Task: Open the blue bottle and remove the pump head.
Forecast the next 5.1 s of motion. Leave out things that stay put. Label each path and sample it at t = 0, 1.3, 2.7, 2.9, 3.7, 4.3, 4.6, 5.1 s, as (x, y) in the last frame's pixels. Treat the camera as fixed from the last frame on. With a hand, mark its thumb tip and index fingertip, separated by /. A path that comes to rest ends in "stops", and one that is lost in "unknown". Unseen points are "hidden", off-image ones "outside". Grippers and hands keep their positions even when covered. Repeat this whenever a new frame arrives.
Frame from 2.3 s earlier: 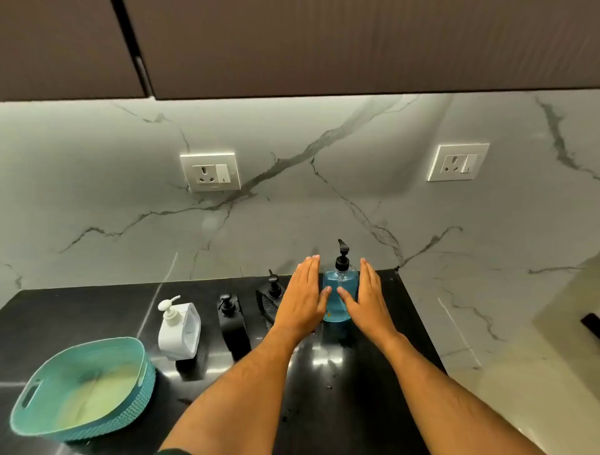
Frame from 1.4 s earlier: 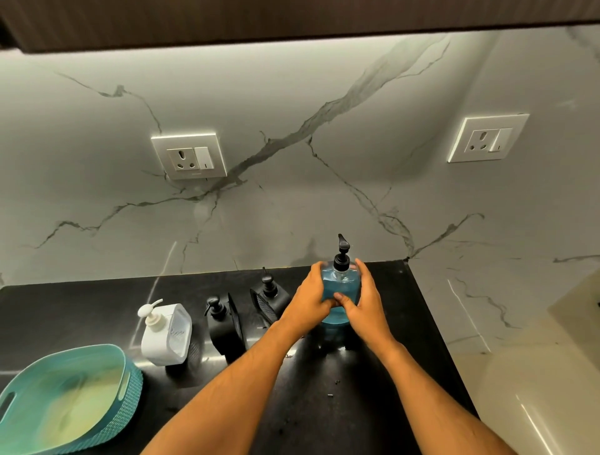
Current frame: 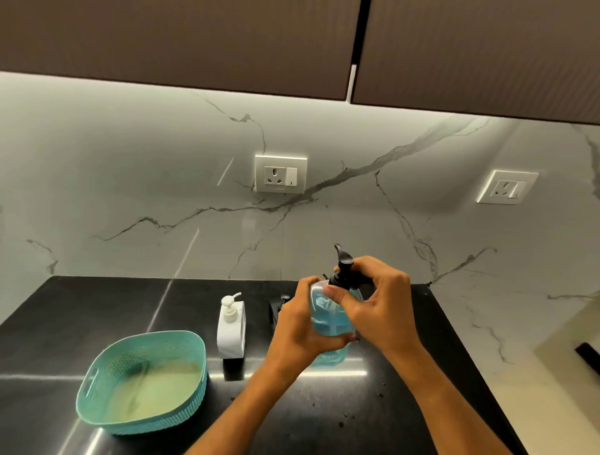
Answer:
clear bottle of blue liquid: (331, 321) (334, 320) (338, 323) (336, 323) (334, 326) (335, 326) (338, 329) (343, 345)
black pump head with long tube: (344, 270) (346, 271) (382, 223) (396, 209) (418, 197) (455, 197) (471, 222) (450, 302)
left hand: (354, 334)/(328, 286) (360, 331)/(330, 284) (359, 336)/(330, 286) (357, 337)/(329, 287) (354, 336)/(326, 289) (355, 336)/(327, 289) (357, 341)/(331, 295) (362, 358)/(336, 312)
right hand: (324, 285)/(337, 270) (330, 283)/(346, 266) (363, 234)/(371, 210) (376, 218)/(388, 193) (398, 209)/(411, 185) (439, 201)/(453, 180) (451, 226)/(473, 209) (436, 302)/(452, 297)

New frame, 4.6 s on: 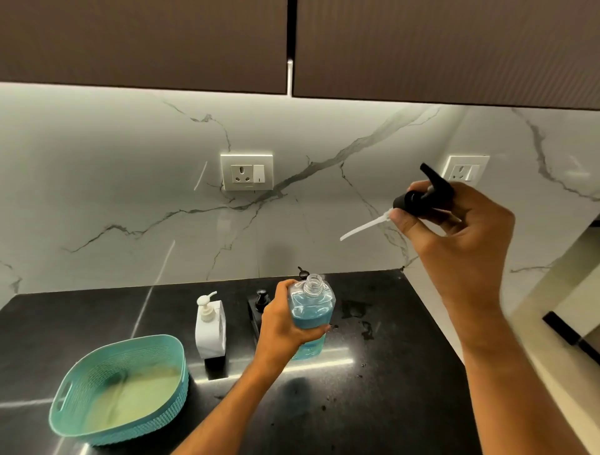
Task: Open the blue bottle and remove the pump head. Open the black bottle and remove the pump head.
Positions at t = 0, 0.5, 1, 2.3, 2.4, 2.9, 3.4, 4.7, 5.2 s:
clear bottle of blue liquid: (311, 316) (317, 331) (334, 330) (356, 306) stops
black pump head with long tube: (415, 202) (412, 280) (398, 329) (394, 343) (394, 344) (393, 345) (394, 345) (407, 342) (407, 342)
left hand: (330, 325)/(303, 284) (336, 341)/(310, 301) (355, 343)/(328, 301) (373, 317)/(351, 280) (373, 317)/(351, 281) (374, 318)/(351, 282) (374, 321)/(341, 282) (299, 348)/(262, 313) (282, 341)/(251, 310)
right hand: (396, 206)/(415, 189) (399, 281)/(412, 275) (389, 332)/(400, 330) (388, 351)/(394, 338) (387, 352)/(394, 339) (385, 351)/(396, 333) (383, 350)/(399, 333) (322, 351)/(337, 327) (275, 324)/(280, 308)

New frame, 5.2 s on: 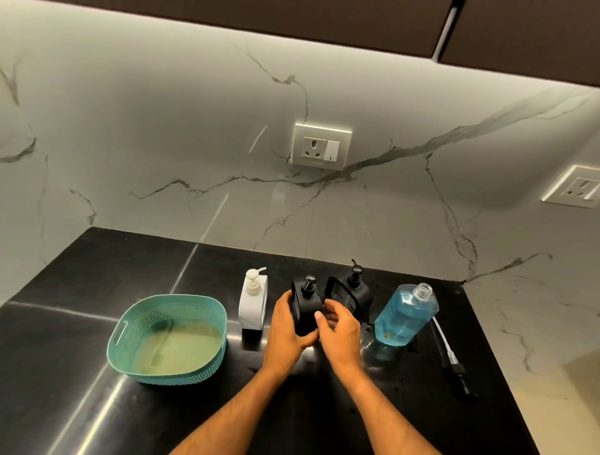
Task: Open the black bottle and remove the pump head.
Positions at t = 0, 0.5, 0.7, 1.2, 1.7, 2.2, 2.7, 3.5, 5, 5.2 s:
black bottle: (306, 310) (304, 305) (305, 308) (309, 326) (313, 348) (318, 356) (321, 362) (328, 361) (322, 351) (321, 354)
black pump head with short tube: (308, 286) (306, 286) (308, 288) (320, 303) (328, 321) (334, 333) (342, 341) (352, 342) (380, 344) (387, 353)
left hand: (322, 333)/(295, 293) (318, 317)/(297, 284) (317, 318)/(300, 286) (319, 340)/(307, 301) (325, 360)/(318, 319) (333, 374)/(324, 327) (338, 382)/(327, 332) (344, 384)/(332, 334) (337, 374)/(312, 326) (339, 375)/(311, 328)
right hand: (318, 314)/(325, 298) (314, 312)/(314, 301) (314, 315)/(314, 304) (304, 312)/(323, 298) (323, 336)/(324, 304) (325, 344)/(347, 295) (329, 351)/(355, 305) (336, 348)/(351, 316) (361, 336)/(374, 313) (369, 344)/(377, 326)

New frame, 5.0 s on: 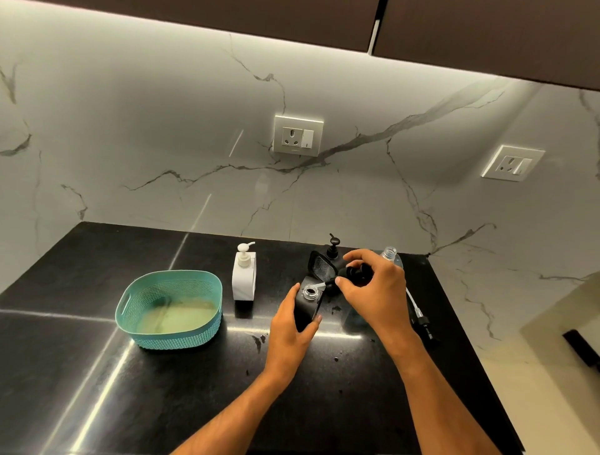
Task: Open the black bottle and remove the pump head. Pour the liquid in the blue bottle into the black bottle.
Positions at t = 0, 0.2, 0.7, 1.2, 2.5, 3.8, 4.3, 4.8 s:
clear bottle of blue liquid: (391, 261) (391, 261) (391, 261) (391, 261) (391, 261) (395, 261) (404, 264) (404, 252)
black bottle: (307, 306) (307, 308) (309, 318) (308, 325) (306, 324) (321, 287) (325, 286) (327, 281)
black pump head with short tube: (351, 276) (356, 283) (371, 314) (364, 351) (357, 356) stops
left hand: (320, 319)/(297, 284) (323, 320)/(297, 286) (328, 331)/(300, 297) (327, 340)/(296, 307) (321, 341)/(295, 309) (336, 302)/(310, 270) (342, 303)/(315, 271) (343, 298)/(315, 262)
right hand: (337, 278)/(346, 259) (344, 285)/(349, 269) (357, 316)/(369, 309) (352, 357)/(362, 346) (342, 363)/(357, 345) (370, 289)/(387, 259) (368, 287)/(386, 265) (366, 279)/(386, 259)

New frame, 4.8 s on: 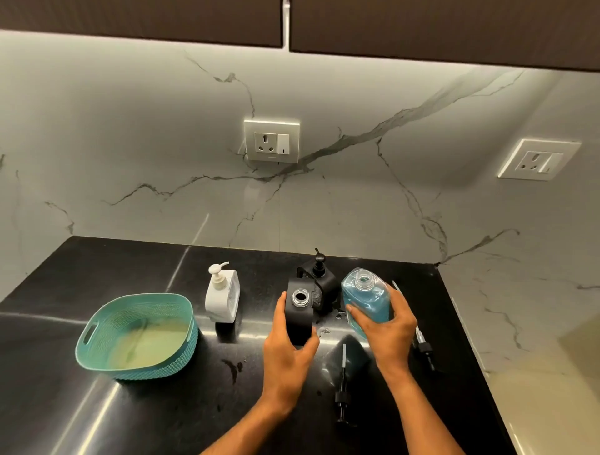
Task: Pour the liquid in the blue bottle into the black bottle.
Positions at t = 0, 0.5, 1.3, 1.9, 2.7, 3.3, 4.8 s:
clear bottle of blue liquid: (367, 301) (348, 305) (345, 311) (359, 314) (369, 314) (374, 311) (380, 308)
black bottle: (300, 312) (298, 311) (298, 318) (302, 320) (308, 323) (311, 322) (317, 320)
left hand: (318, 332)/(286, 291) (315, 333)/(282, 288) (313, 341)/(281, 294) (316, 345)/(283, 298) (323, 347)/(288, 299) (324, 346)/(291, 298) (328, 344)/(296, 297)
right hand: (348, 309)/(372, 284) (332, 313)/(360, 281) (336, 321)/(353, 284) (346, 321)/(357, 282) (356, 323)/(364, 282) (360, 320)/(367, 281) (365, 319)/(370, 279)

